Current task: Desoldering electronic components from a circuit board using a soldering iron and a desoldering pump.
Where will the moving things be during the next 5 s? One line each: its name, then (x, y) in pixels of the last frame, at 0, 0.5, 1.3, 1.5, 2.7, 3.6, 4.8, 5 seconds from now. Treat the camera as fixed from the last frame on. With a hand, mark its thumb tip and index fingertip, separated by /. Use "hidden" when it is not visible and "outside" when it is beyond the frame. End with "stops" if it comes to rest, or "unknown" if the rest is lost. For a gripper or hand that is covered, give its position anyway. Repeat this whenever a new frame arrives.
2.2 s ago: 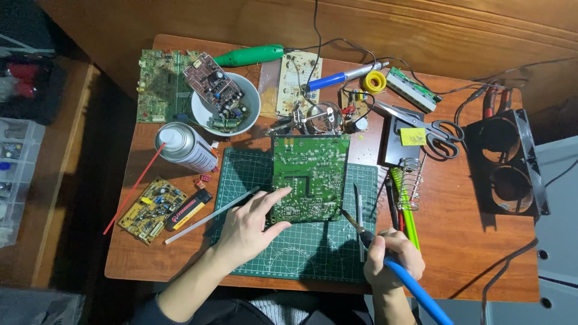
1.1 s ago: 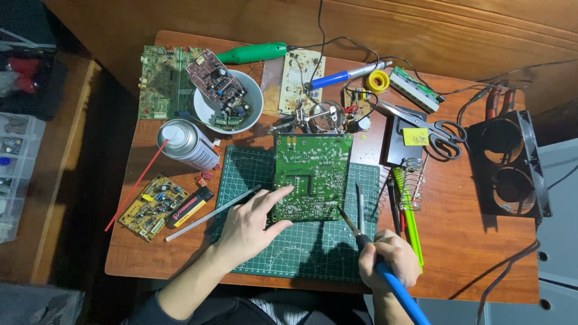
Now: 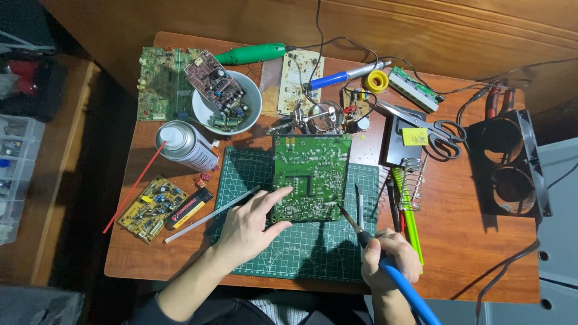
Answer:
blue-handled soldering iron: (387, 265) (388, 266) (389, 265) (388, 264) (390, 263) (394, 261) (400, 261) (401, 260)
right hand: (374, 241)/(376, 246) (375, 241)/(376, 247) (375, 241)/(376, 245) (374, 240)/(375, 245) (376, 237)/(376, 243) (381, 237)/(382, 243) (391, 233)/(387, 240) (391, 231)/(387, 241)

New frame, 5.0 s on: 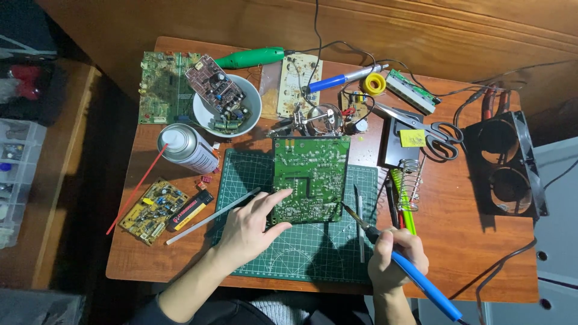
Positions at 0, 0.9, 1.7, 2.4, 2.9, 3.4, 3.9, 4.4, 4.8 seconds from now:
blue-handled soldering iron: (399, 260) (399, 258) (395, 264) (387, 265) (387, 265) (383, 264) (385, 266) (394, 265) (394, 262)
right hand: (389, 231)/(385, 241) (389, 229)/(386, 237) (383, 238)/(384, 240) (372, 238)/(377, 241) (373, 241)/(377, 244) (369, 238)/(371, 244) (372, 239)/(375, 244) (382, 239)/(384, 241) (380, 236)/(382, 238)

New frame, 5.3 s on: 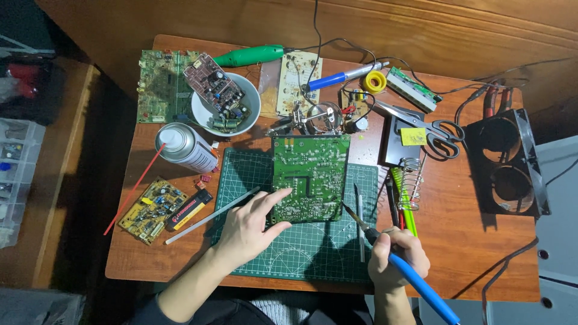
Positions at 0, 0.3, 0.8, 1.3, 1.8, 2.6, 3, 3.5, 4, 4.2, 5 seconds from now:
blue-handled soldering iron: (397, 261) (395, 261) (396, 261) (396, 261) (396, 262) (395, 261) (391, 264) (380, 264) (383, 265) stops
right hand: (385, 235)/(387, 237) (380, 235)/(381, 239) (383, 233)/(383, 238) (383, 234)/(383, 239) (383, 237)/(384, 241) (382, 234)/(383, 238) (376, 239)/(378, 241) (368, 236)/(370, 245) (370, 237)/(373, 244) (370, 237)/(373, 244) (374, 238)/(378, 243)

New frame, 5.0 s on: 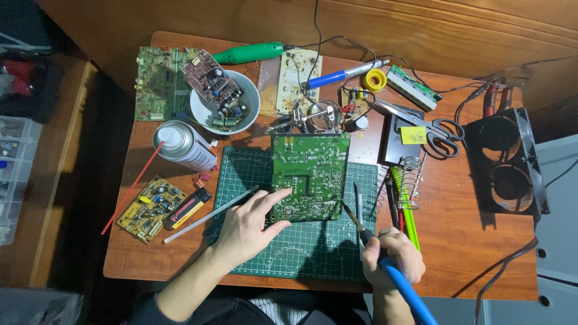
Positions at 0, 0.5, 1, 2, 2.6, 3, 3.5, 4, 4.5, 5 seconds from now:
blue-handled soldering iron: (387, 265) (387, 264) (386, 263) (395, 265) (393, 263) (391, 263) (391, 262) (389, 262) (392, 259) (401, 241)
right hand: (375, 237)/(378, 242) (375, 237)/(378, 242) (374, 236)/(377, 241) (385, 238)/(385, 242) (380, 237)/(383, 241) (378, 237)/(381, 241) (380, 237)/(382, 241) (377, 237)/(380, 240) (375, 232)/(376, 237) (375, 225)/(380, 219)

